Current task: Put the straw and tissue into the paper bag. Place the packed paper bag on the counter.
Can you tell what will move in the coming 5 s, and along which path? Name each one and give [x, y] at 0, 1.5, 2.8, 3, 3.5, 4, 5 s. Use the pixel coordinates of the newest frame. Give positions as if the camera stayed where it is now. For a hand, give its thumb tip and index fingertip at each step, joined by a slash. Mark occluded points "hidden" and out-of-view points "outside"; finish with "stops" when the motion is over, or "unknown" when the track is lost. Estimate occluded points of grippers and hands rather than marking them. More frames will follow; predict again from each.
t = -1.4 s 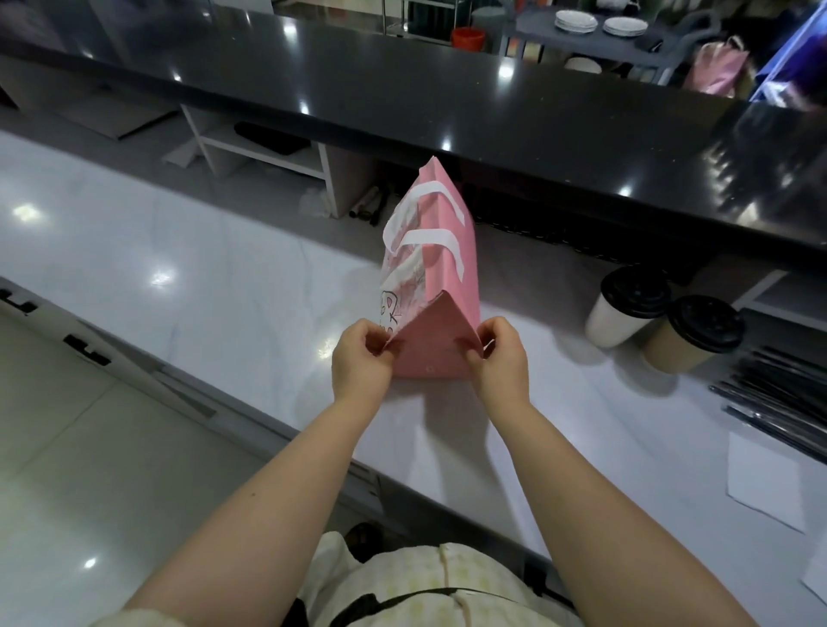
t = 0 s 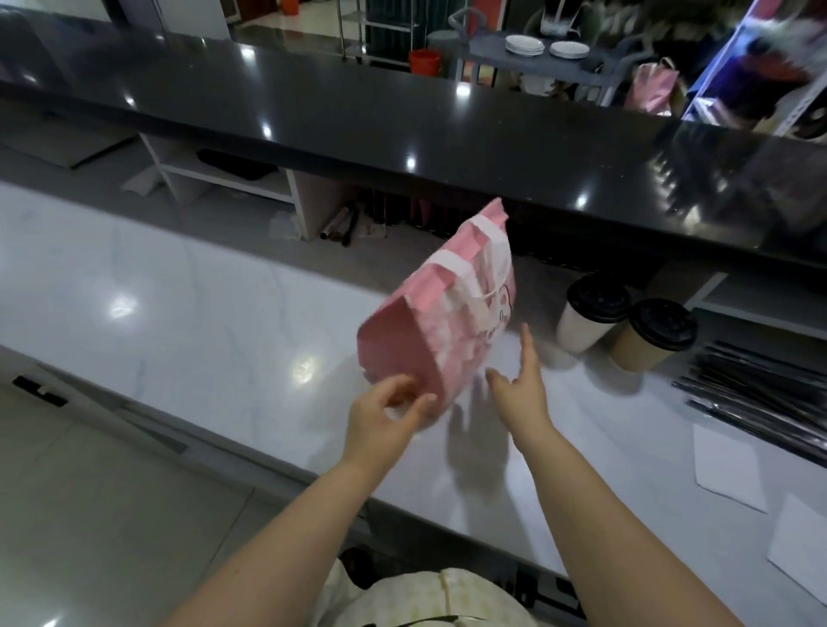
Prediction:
closed pink cat-print bag: [439, 310] [440, 310] [317, 315] [218, 322] outside hidden outside
left hand: [430, 395]/[423, 387] [400, 383]/[392, 383] [236, 392]/[234, 389] [118, 423]/[111, 417] outside unknown
right hand: [489, 365]/[519, 322] [479, 400]/[485, 397] [402, 323]/[404, 316] [318, 312]/[319, 306] outside outside outside

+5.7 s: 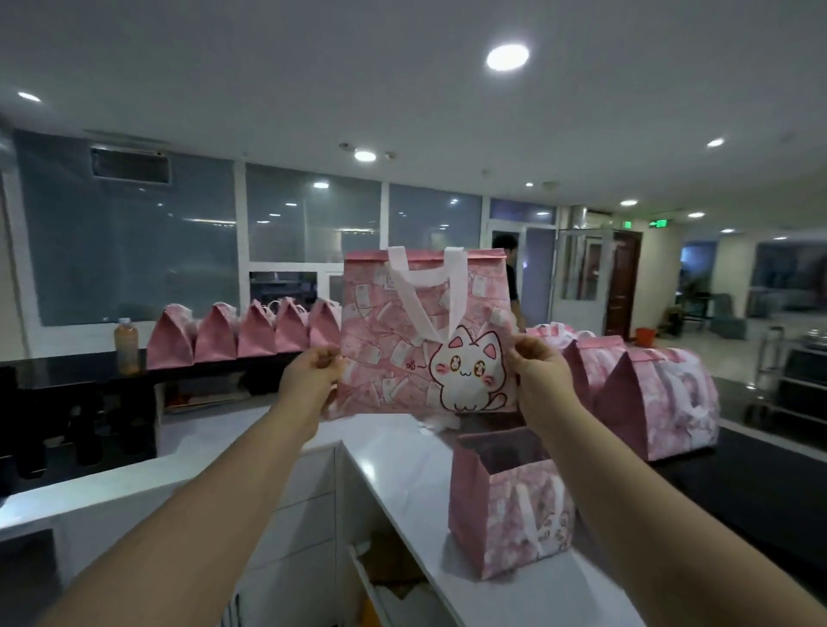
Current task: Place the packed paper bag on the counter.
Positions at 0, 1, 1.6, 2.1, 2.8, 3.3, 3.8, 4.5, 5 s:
closed pink cat-print bag: [424, 334] [768, 410] [819, 489] [819, 493] [757, 454] [746, 442] [736, 436] [746, 434] [746, 434]
left hand: [339, 360]/[343, 350] [661, 401]/[666, 394] [726, 489]/[726, 482] [708, 463]/[701, 438] [665, 461]/[662, 454] [656, 451]/[664, 447] [655, 464]/[655, 446] [530, 459]/[524, 446] [495, 481]/[500, 478]
right hand: [502, 342]/[502, 343] outside [788, 509]/outside [722, 490]/[781, 477] [736, 494]/[736, 482] [747, 494]/[749, 476] [719, 492]/[728, 462] [582, 471]/[558, 445] [563, 487]/[555, 486]

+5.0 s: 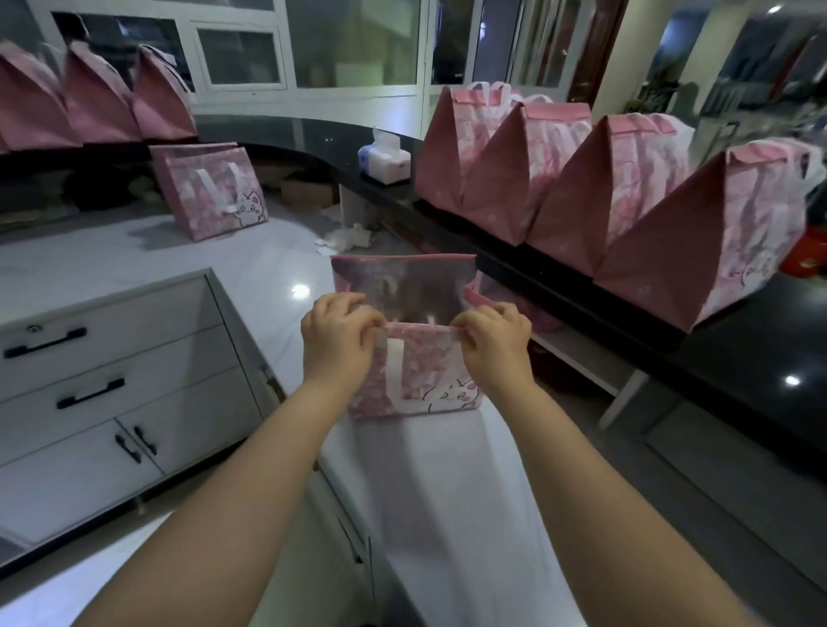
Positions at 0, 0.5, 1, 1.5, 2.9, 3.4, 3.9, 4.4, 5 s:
open pink cat-print bag: [411, 343] [423, 370] [428, 387] [420, 394] hidden hidden hidden hidden hidden
left hand: [371, 327]/[378, 323] [353, 360]/[344, 340] [343, 389]/[344, 379] [325, 392]/[322, 387] outside unknown
right hand: [466, 328]/[456, 328] [485, 379]/[517, 346] [510, 415]/[510, 399] [483, 442]/[484, 430] unknown

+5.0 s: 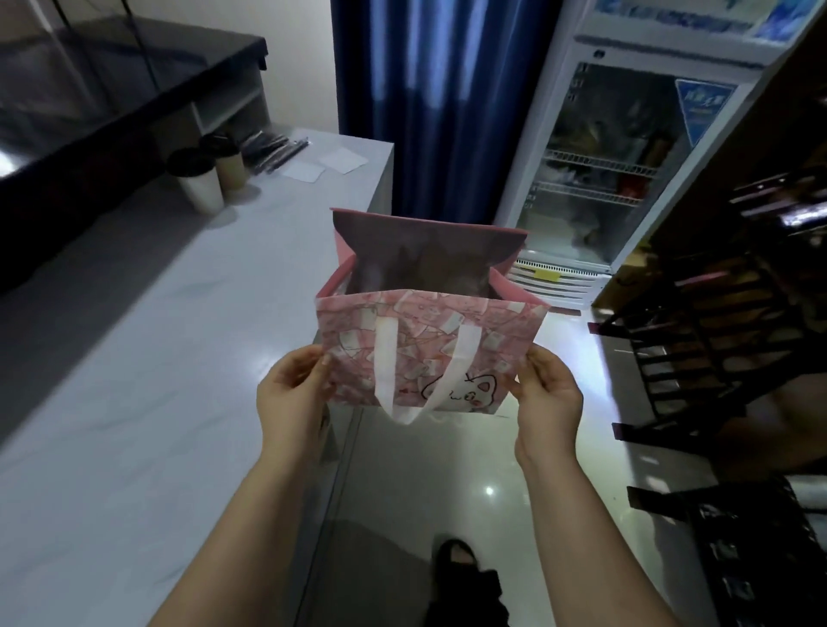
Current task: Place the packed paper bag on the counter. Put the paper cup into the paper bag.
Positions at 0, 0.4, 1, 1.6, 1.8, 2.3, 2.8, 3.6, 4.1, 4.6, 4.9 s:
open pink cat-print bag: [425, 323] [348, 228] [255, 216] [203, 232] [205, 225] [211, 229] stops
white paper cup with black lid: [198, 181] [198, 181] [198, 181] [198, 181] [198, 181] [198, 181] [198, 181] [198, 181] [200, 176] [202, 161] [202, 114]
left hand: [328, 357]/[328, 352] [279, 266]/[280, 258] [219, 261]/[217, 253] [168, 285]/[164, 275] [175, 273]/[161, 262] [161, 116]/[151, 102] [261, 124]/[253, 112] [220, 103]/[196, 90] [198, 116]/[167, 106] [192, 105]/[158, 99] [186, 83]/[155, 70]
right hand: [518, 358]/[519, 346] [434, 230]/[433, 216] [337, 182]/[332, 168] [273, 195]/[261, 181] [267, 188]/[259, 169] [253, 127]/[241, 88] [298, 112]/[281, 79] [217, 98]/[187, 65] [214, 180]/[172, 147] [214, 165]/[171, 132] [219, 127]/[172, 80]

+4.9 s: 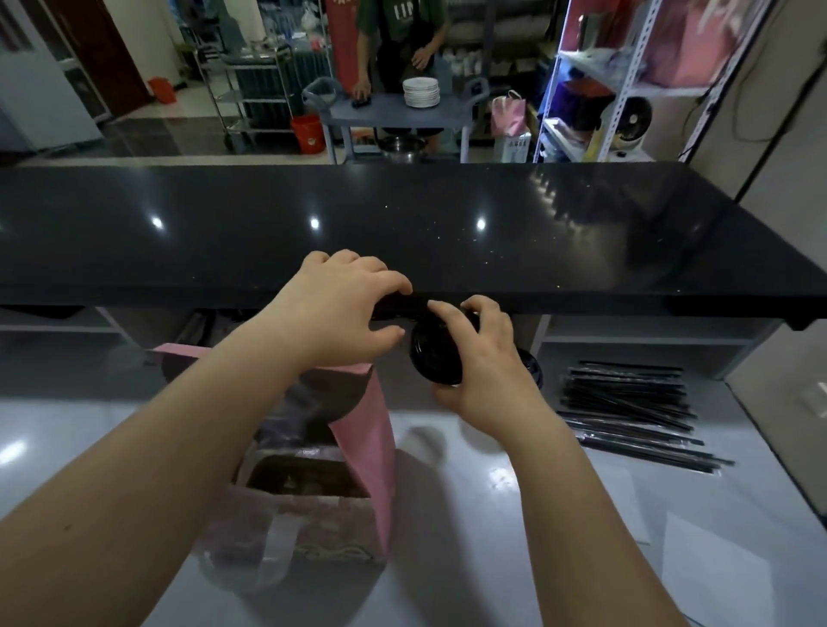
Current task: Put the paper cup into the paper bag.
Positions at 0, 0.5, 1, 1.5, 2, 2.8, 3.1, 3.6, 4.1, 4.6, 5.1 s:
open pink cat-print bag: [297, 465] [297, 465] [287, 479] [277, 496] [282, 500] [265, 503] [259, 493] [249, 489] stops
white paper cup with black lid: [446, 352] [366, 317] [153, 450] [231, 471] [230, 488] [233, 487] [253, 485] stops
brown paper cup with black lid: [527, 372] [527, 372] [527, 372] [527, 372] [527, 372] [527, 372] [527, 372] [527, 372] [527, 372] [527, 372] [504, 387]
left hand: [406, 326]/[413, 285] [287, 365]/[303, 314] [172, 454]/[199, 391] [137, 598]/[183, 406] [165, 570]/[191, 401] [162, 513]/[182, 399] [152, 458]/[171, 386] [229, 459]/[262, 423] [390, 473]/[418, 434] [512, 410]/[515, 375] [502, 385]/[504, 356]
right hand: [436, 383]/[434, 303] [354, 353]/[352, 261] [144, 486]/[172, 378] [226, 498]/[248, 403] [224, 512]/[241, 421] [215, 524]/[242, 420] [194, 484]/[223, 384] [260, 483]/[275, 426] [424, 490]/[429, 437] [552, 432]/[547, 385] [522, 407]/[516, 362]

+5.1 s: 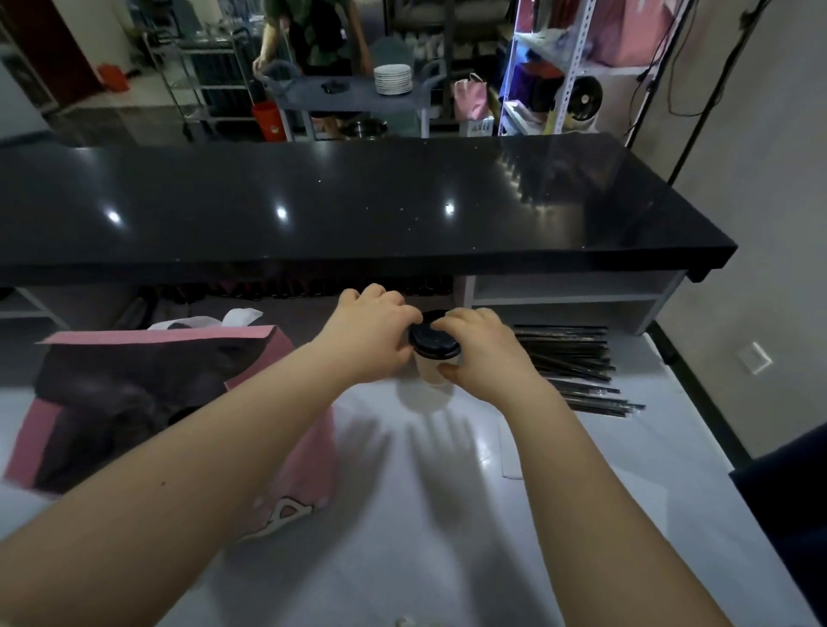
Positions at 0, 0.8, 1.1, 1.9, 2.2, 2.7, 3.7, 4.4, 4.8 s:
open pink cat-print bag: [174, 427] [174, 427] [174, 427] [174, 427] [174, 427] [174, 427] [189, 461] [220, 448] [225, 439]
brown paper cup with black lid: [435, 349] [433, 350] [441, 336] [347, 313] [271, 321] [180, 369] [315, 394] [340, 418] [337, 428]
left hand: [415, 339]/[421, 313] [389, 331]/[399, 298] [393, 314]/[401, 271] [195, 329]/[212, 280] [93, 391]/[115, 355] [79, 428]/[113, 394] [141, 480]/[170, 349] [197, 499]/[211, 349] [203, 495]/[212, 346]
right hand: [438, 360]/[434, 319] [422, 366]/[410, 322] [425, 360]/[418, 305] [266, 341]/[273, 249] [139, 364]/[130, 249] outside [237, 428]/[231, 358] [291, 439]/[289, 375] [279, 452]/[277, 384]

